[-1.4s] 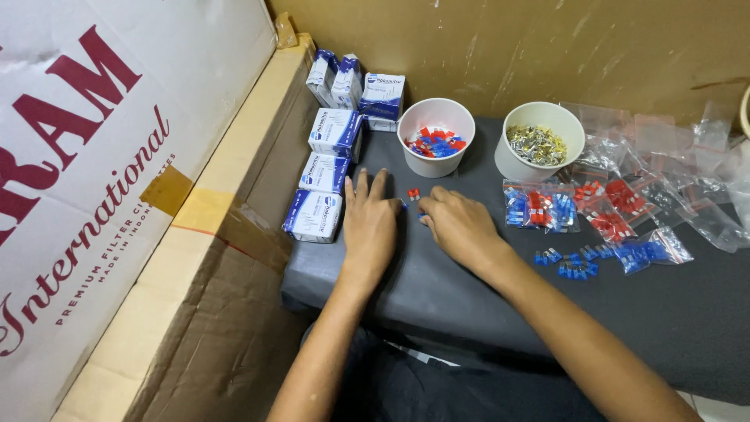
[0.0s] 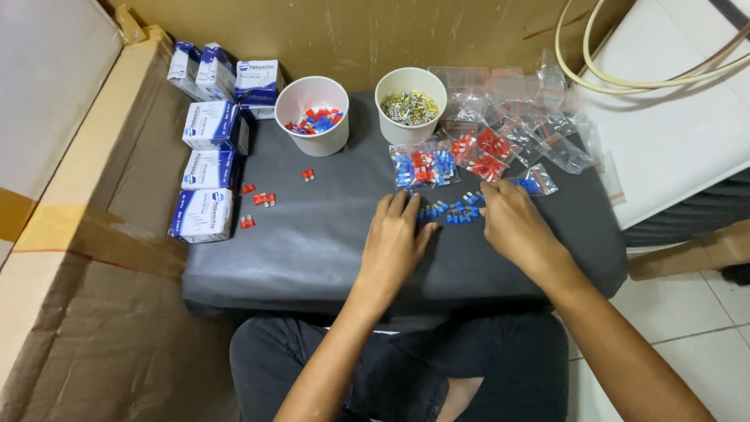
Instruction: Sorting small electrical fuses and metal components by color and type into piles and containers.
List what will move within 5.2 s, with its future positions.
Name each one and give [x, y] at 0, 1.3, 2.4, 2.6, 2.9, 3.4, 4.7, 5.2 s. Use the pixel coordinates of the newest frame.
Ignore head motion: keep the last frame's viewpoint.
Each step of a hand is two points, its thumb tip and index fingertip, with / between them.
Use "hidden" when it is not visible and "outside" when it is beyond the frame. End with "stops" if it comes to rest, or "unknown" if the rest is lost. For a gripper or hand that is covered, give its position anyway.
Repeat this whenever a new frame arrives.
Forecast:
small clear zip bag: hidden hidden hidden hidden hidden hidden [459, 152] [430, 148]
left hand: [434, 227]/[417, 195] [418, 231]/[415, 202] [425, 226]/[417, 202] [436, 214]/[429, 194] [474, 203]/[468, 184] [546, 167]/[538, 148] [464, 138]/[473, 138] [413, 140]/[416, 135]
right hand: [486, 208]/[483, 188] [437, 207]/[416, 201] [443, 214]/[435, 193] [451, 207]/[446, 188] [503, 191]/[501, 170] [556, 169]/[555, 148] [464, 173]/[465, 161] [450, 142]/[448, 128]

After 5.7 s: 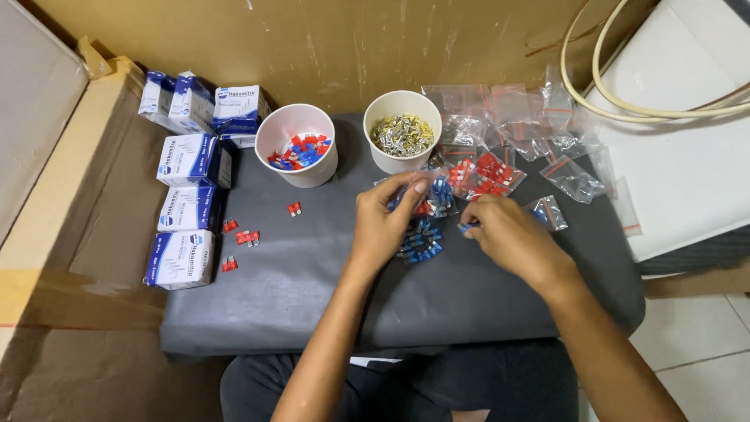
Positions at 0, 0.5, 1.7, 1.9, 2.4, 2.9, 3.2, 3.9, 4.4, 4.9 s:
small clear zip bag: [428, 193] [404, 193] [402, 194] [409, 193] [404, 194] [400, 196] [396, 194] [409, 202] stops
blue blade fuse: hidden hidden hidden hidden [415, 225] [415, 230] [414, 227] [419, 187] [417, 191] hidden
left hand: [427, 187]/[427, 178] [414, 188]/[417, 179] [412, 193]/[415, 173] [411, 194]/[417, 173] [399, 190]/[405, 167] [396, 190]/[406, 165] [392, 185]/[407, 165] [407, 200]/[417, 177] [407, 200]/[417, 178] [403, 196]/[413, 173]
right hand: [473, 236]/[468, 226] [415, 189]/[412, 176] [411, 212]/[410, 187] [405, 221]/[404, 187] [428, 222]/[421, 217] [424, 229]/[415, 220] [420, 227]/[414, 222] [425, 190]/[426, 189] [425, 188]/[423, 189] [430, 188]/[430, 179]

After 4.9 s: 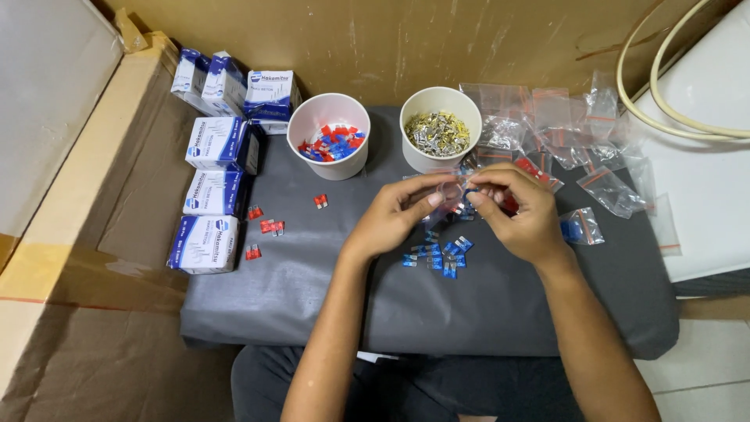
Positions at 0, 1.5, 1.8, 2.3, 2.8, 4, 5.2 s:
blue blade fuse: [463, 244] [481, 186] [471, 186] [467, 192] hidden hidden hidden
blue blade fuse: [431, 236] [431, 236] [431, 236] [431, 236] [431, 236] [461, 208] hidden
left hand: [442, 198]/[453, 175] [445, 199]/[460, 180] [448, 206]/[460, 187] [444, 204]/[459, 185] [434, 189]/[448, 169] [433, 190]/[443, 170] [428, 183]/[438, 160]
right hand: [472, 193]/[473, 183] [487, 182]/[485, 182] [475, 185]/[474, 184] [470, 190]/[468, 186] [468, 196]/[473, 201] [459, 210]/[464, 203] [452, 214]/[470, 201]

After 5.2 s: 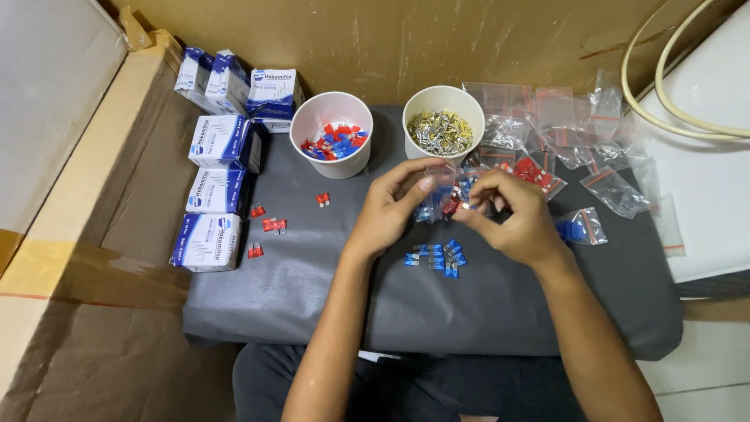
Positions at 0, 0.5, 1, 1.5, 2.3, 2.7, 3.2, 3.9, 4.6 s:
blue blade fuse: [436, 249] [436, 249] [436, 249] [436, 249] [442, 226] [478, 181] [466, 189] hidden hidden
left hand: [430, 181]/[441, 159] [435, 179]/[434, 155] [431, 175]/[439, 157] [427, 174]/[434, 154] [431, 177]/[442, 159] [442, 190]/[453, 171] [447, 199]/[457, 178] [432, 179]/[438, 159] [432, 182]/[439, 160]
right hand: [455, 212]/[473, 199] [446, 216]/[446, 218] [439, 227]/[436, 227] [445, 255]/[438, 240] [447, 226]/[440, 225] [478, 183]/[487, 175] [469, 187]/[474, 182] [434, 247]/[429, 238] [433, 256]/[429, 243]

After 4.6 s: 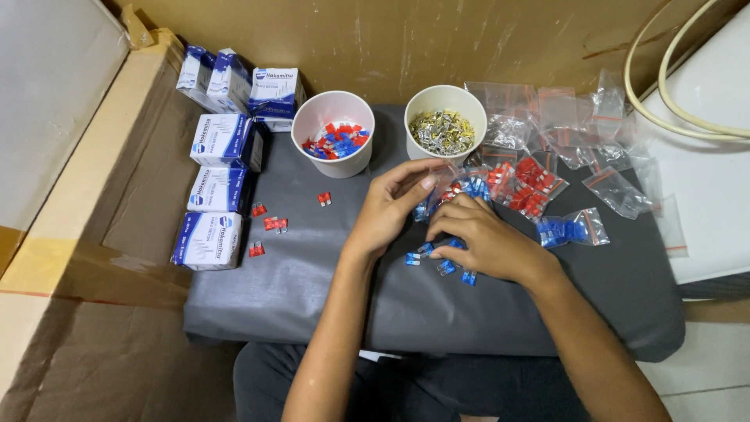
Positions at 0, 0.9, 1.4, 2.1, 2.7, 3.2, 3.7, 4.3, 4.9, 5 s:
small clear zip bag: [437, 188] [440, 190] [449, 201] [437, 189] [435, 188] [433, 187] [432, 187] [435, 193] [447, 198] [447, 197]
blue blade fuse: [425, 249] [463, 190] [471, 180] hidden hidden hidden hidden hidden hidden hidden
blue blade fuse: [412, 259] [412, 259] [412, 259] [412, 259] [412, 259] [412, 259] [410, 278] [451, 212] [470, 188] hidden
left hand: [435, 180]/[442, 158] [437, 181]/[444, 161] [450, 197]/[457, 174] [435, 180]/[442, 159] [435, 178]/[441, 158] [432, 175]/[437, 155] [433, 176]/[439, 154] [436, 181]/[441, 161] [444, 194]/[452, 172] [443, 191]/[451, 170]
right hand: [435, 254]/[431, 242] [465, 197]/[469, 192] [472, 181]/[475, 177] [436, 244]/[433, 235] [427, 263]/[420, 255] [415, 292]/[403, 265] [409, 284]/[404, 269] [444, 210]/[450, 205] [469, 184]/[467, 176] [472, 183]/[473, 170]

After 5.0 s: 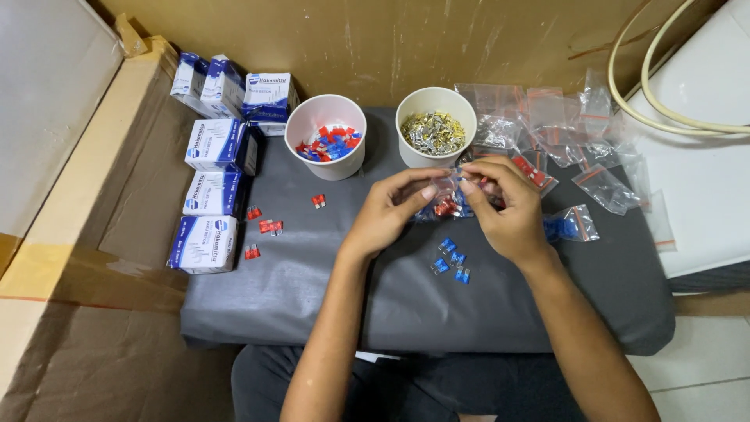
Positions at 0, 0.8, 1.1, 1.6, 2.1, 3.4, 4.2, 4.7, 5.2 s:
blue blade fuse: [446, 246] [447, 241] [447, 209] [460, 184] [459, 189] hidden hidden hidden hidden
blue blade fuse: [457, 258] [457, 258] [457, 258] [457, 258] [457, 258] [463, 189] [459, 186] hidden hidden
blue blade fuse: [439, 266] [439, 266] [439, 266] [439, 266] [439, 266] [439, 266] [439, 266] [439, 266] [437, 247]
right hand: [463, 182]/[463, 169] [454, 242]/[449, 237] [454, 207]/[447, 202] [467, 186]/[472, 180] [466, 189]/[465, 186] [470, 190]/[474, 185] [471, 195]/[474, 183] [446, 277]/[436, 254] [449, 250]/[442, 243]

